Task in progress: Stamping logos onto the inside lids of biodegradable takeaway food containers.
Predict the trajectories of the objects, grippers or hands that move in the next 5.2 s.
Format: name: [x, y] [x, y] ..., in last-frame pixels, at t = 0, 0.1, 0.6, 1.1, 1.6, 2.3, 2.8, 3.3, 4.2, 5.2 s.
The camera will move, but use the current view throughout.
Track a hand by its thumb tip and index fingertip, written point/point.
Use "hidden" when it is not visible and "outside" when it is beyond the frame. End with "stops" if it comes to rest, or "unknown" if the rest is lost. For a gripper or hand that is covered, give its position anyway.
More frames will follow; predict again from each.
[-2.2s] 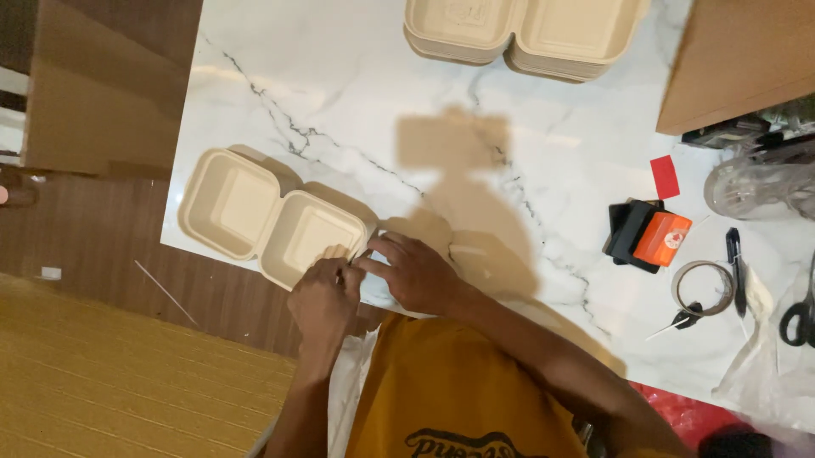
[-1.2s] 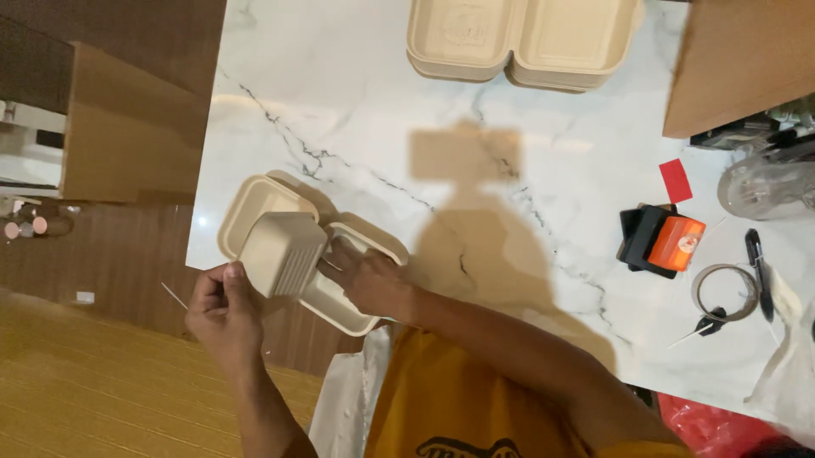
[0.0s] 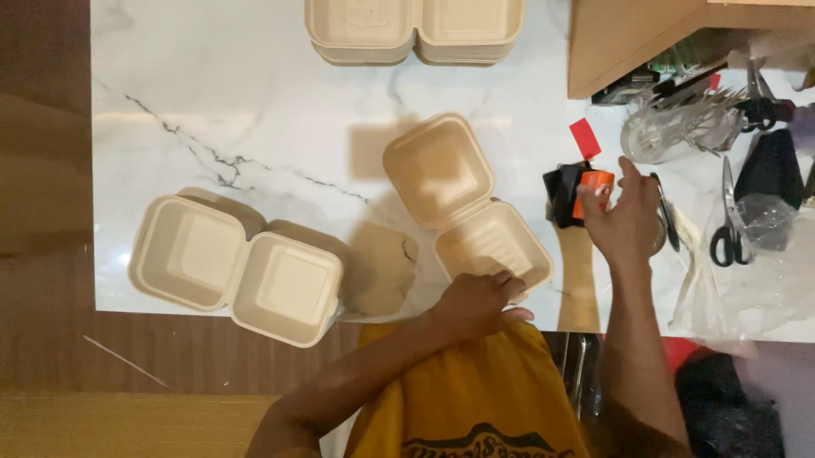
orange and black stamp: [585, 196] [586, 190] [464, 186] [432, 190] [431, 189] [431, 192] [429, 186] [432, 194] [423, 184] [579, 214]
beige clamshell container: [466, 211] [472, 215] [462, 229] [459, 233] [461, 234] [463, 237] [467, 236] [464, 243] [456, 227] outside
left hand: [524, 310]/[515, 291] [525, 295]/[518, 270] [385, 178]/[376, 167] [410, 176]/[400, 163] [407, 174]/[407, 169] [416, 177]/[412, 173] [411, 187]/[405, 174] [413, 187]/[405, 185] [399, 195]/[393, 203] [344, 38]/[377, 66]
right hand: [584, 189]/[621, 158] [570, 192]/[616, 155] [470, 186]/[479, 145] [437, 195]/[438, 154] [437, 195]/[435, 155] [414, 173]/[422, 123] [402, 187]/[407, 130] [420, 193]/[409, 138] [413, 183]/[417, 116] [587, 194]/[626, 152]

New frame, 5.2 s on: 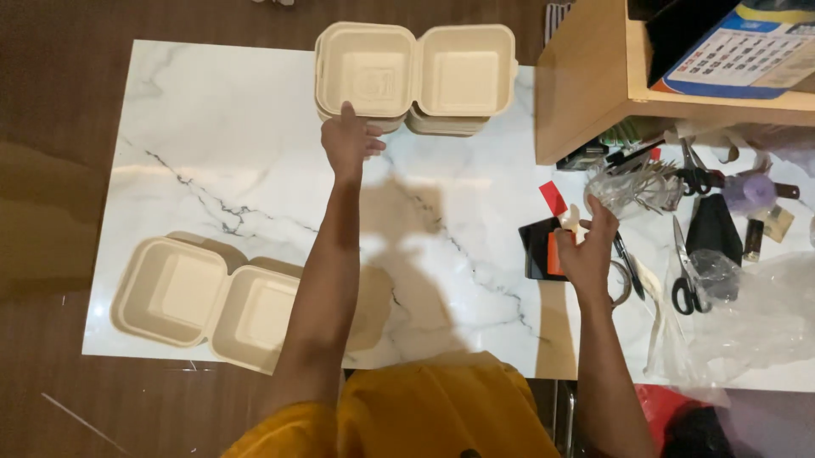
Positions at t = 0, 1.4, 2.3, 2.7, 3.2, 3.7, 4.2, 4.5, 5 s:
orange and black stamp: [553, 252] [554, 266] [554, 266] [554, 266] [554, 266] [554, 266] [568, 259] [569, 251] [424, 244]
beige clamshell container: [416, 71] [410, 102] stops
beige clamshell container: [219, 305] [211, 326] [159, 340] [144, 339] [188, 317] [102, 299] [429, 259] [451, 274] [455, 287]
left hand: [344, 101]/[372, 124] [305, 343]/[299, 332] [59, 358]/[81, 386] [33, 357]/[53, 365] [146, 329]/[161, 338] [53, 374]/[57, 355] [492, 341]/[492, 316] [450, 278]/[439, 252] [390, 236]/[388, 225]
right hand: [559, 235]/[590, 197] [360, 364]/[332, 343] [339, 356]/[305, 333] [324, 362]/[302, 340] [315, 370]/[312, 342] [325, 370]/[313, 334] [560, 257]/[582, 235] [557, 254]/[580, 230] [421, 247]/[419, 217]

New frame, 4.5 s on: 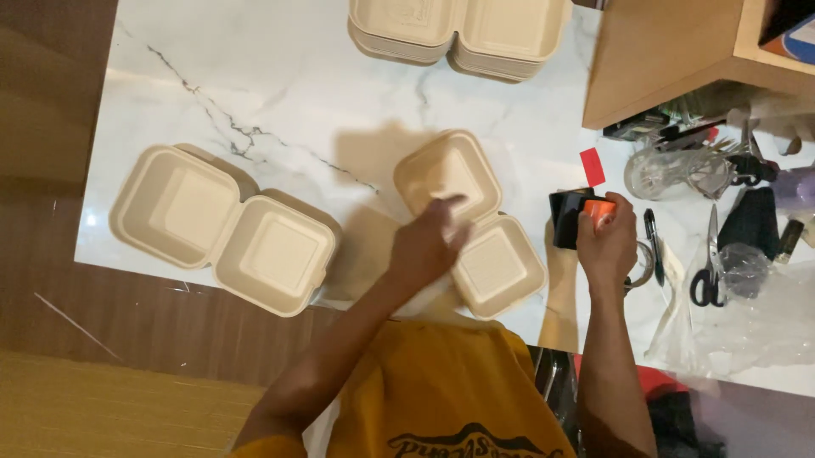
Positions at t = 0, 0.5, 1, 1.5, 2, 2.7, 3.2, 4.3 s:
orange and black stamp: [590, 218] [443, 188] [442, 191] [440, 190] [443, 191] [444, 182] [437, 179] [627, 188]
beige clamshell container: [471, 223] [466, 238] [469, 238] [468, 236] [467, 234] [466, 226] [464, 228] [486, 171]
left hand: [470, 226]/[462, 197] [408, 174]/[406, 163] [418, 176]/[408, 168] [420, 181]/[407, 165] [422, 179]/[408, 171] [417, 174]/[404, 173] [416, 177]/[404, 180] [432, 181]/[440, 197]
right hand: [578, 219]/[608, 198] [440, 191]/[444, 157] [439, 193]/[443, 159] [439, 192]/[442, 159] [437, 145]/[439, 114] [417, 167]/[423, 119] [413, 175]/[422, 116] [665, 182]/[666, 148]

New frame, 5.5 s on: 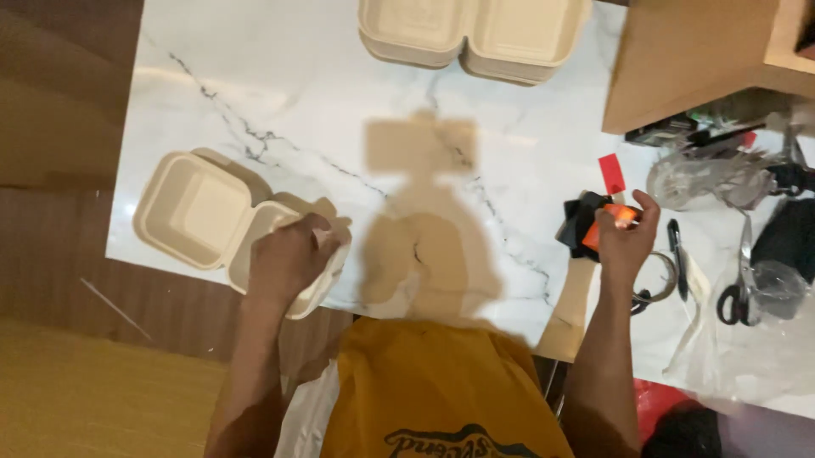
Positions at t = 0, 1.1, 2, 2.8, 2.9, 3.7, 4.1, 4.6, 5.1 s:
orange and black stamp: [601, 228] [587, 234] [587, 234] [587, 234] [587, 234] [481, 192] [442, 193] [439, 191] [425, 181]
beige clamshell container: [242, 235] [212, 240] [184, 241] [322, 169] [400, 209] [471, 241] stops
left hand: [337, 236]/[319, 240] [269, 284]/[263, 287] [132, 242]/[147, 287] [330, 261]/[322, 252] [446, 280]/[443, 270] [424, 184]/[420, 157] [418, 183]/[422, 163] [431, 178]/[427, 168] [432, 177]/[430, 168]
right hand: [599, 213]/[632, 194] [327, 300]/[305, 286] [265, 283]/[231, 250] [359, 303]/[345, 267] [487, 289]/[475, 270] [486, 196]/[501, 160] [452, 200]/[458, 163] [452, 201]/[461, 165] [431, 174]/[446, 128]

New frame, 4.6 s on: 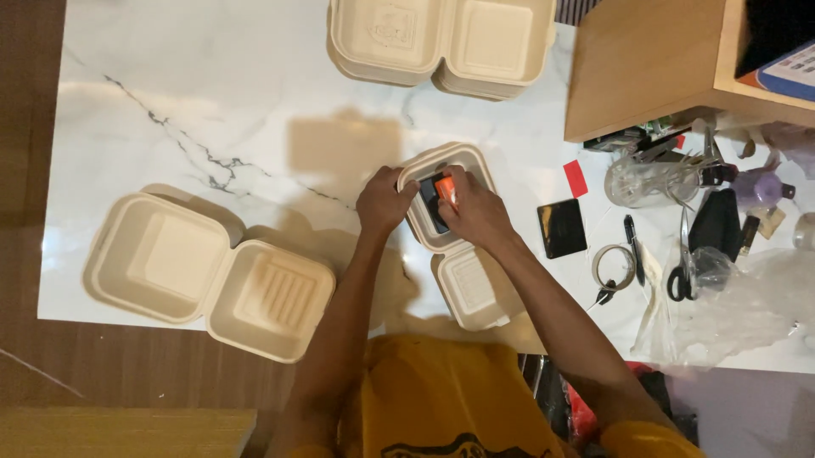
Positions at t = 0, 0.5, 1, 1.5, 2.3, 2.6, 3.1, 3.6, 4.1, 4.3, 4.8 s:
orange and black stamp: [442, 197] [441, 190] [436, 170] [428, 155] [436, 166] [464, 170] [573, 233] [600, 257] stops
beige clamshell container: [458, 246] [458, 246] [459, 245] [458, 241] [457, 237] [444, 235] [460, 222] [463, 18] [474, 39] [477, 44] [470, 54]
beige clamshell container: [216, 281] [216, 281] [216, 281] [216, 281] [216, 281] [216, 281] [216, 281] [216, 281] [230, 281] [239, 275] [228, 273]
left hand: [416, 184]/[410, 173] [417, 182]/[412, 174] [417, 183]/[410, 174] [416, 182]/[407, 173] [403, 169]/[406, 170] [395, 165]/[397, 168] [391, 150]/[397, 161] [361, 25]/[368, 37] [337, 269]/[327, 269] [353, 331]/[337, 318] [339, 315]/[333, 318]
right hand: [443, 205]/[449, 170] [426, 180]/[440, 134] [413, 189]/[427, 128] [425, 186]/[416, 128] [422, 185]/[419, 133] [443, 175]/[464, 120] [568, 212]/[616, 172] [540, 208]/[573, 177] [482, 161]/[521, 107] [472, 108]/[490, 48] [406, 201]/[403, 161]

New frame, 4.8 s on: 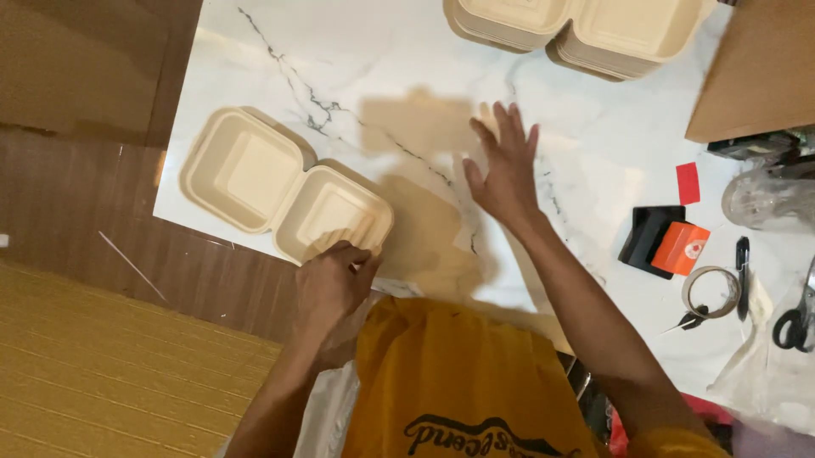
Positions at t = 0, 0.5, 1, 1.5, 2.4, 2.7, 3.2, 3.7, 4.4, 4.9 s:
orange and black stamp: [667, 244] [667, 244] [667, 244] [667, 244] [667, 244] [674, 239] [544, 178] [536, 171] [541, 167] [542, 166]
beige clamshell container: [289, 197] [275, 193] [245, 189] [239, 182] [506, 197] [546, 228] [535, 231] [530, 231] stops
left hand: [376, 257]/[370, 260] [356, 244]/[347, 255] [217, 215]/[232, 225] [194, 207]/[212, 211] [544, 302]/[548, 284] [554, 307]/[560, 283] [508, 155]/[508, 133] [513, 156]/[506, 143] [511, 150]/[507, 144] [513, 147]/[507, 138]
right hand: [469, 166]/[476, 122] [389, 262]/[369, 248] [311, 253]/[285, 223] [302, 237]/[275, 213] [667, 239]/[691, 211] [668, 228]/[714, 207] [538, 174]/[554, 142] [530, 171]/[546, 142] [516, 149]/[553, 86] [525, 145]/[548, 94]

